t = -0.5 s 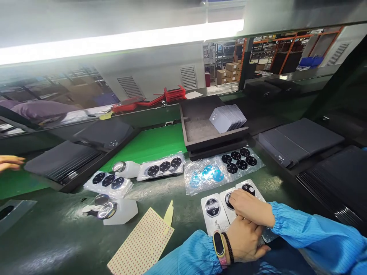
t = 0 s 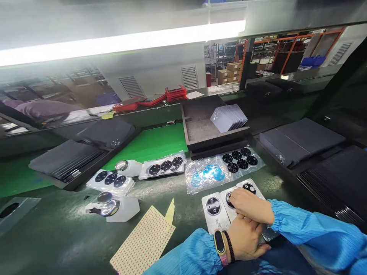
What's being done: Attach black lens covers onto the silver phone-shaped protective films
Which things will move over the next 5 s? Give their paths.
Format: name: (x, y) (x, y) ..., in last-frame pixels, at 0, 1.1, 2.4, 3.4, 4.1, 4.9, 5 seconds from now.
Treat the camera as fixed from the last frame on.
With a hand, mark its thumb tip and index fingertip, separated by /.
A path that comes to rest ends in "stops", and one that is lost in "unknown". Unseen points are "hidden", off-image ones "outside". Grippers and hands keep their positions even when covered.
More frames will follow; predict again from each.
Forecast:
left hand: (270, 247)/(266, 220) (271, 248)/(267, 219) (269, 249)/(263, 228) (269, 248)/(267, 222) (273, 248)/(268, 215) stops
right hand: (238, 200)/(233, 207) (230, 196)/(228, 203) (217, 207)/(215, 215) (218, 207)/(215, 214) (212, 204)/(209, 209) stops

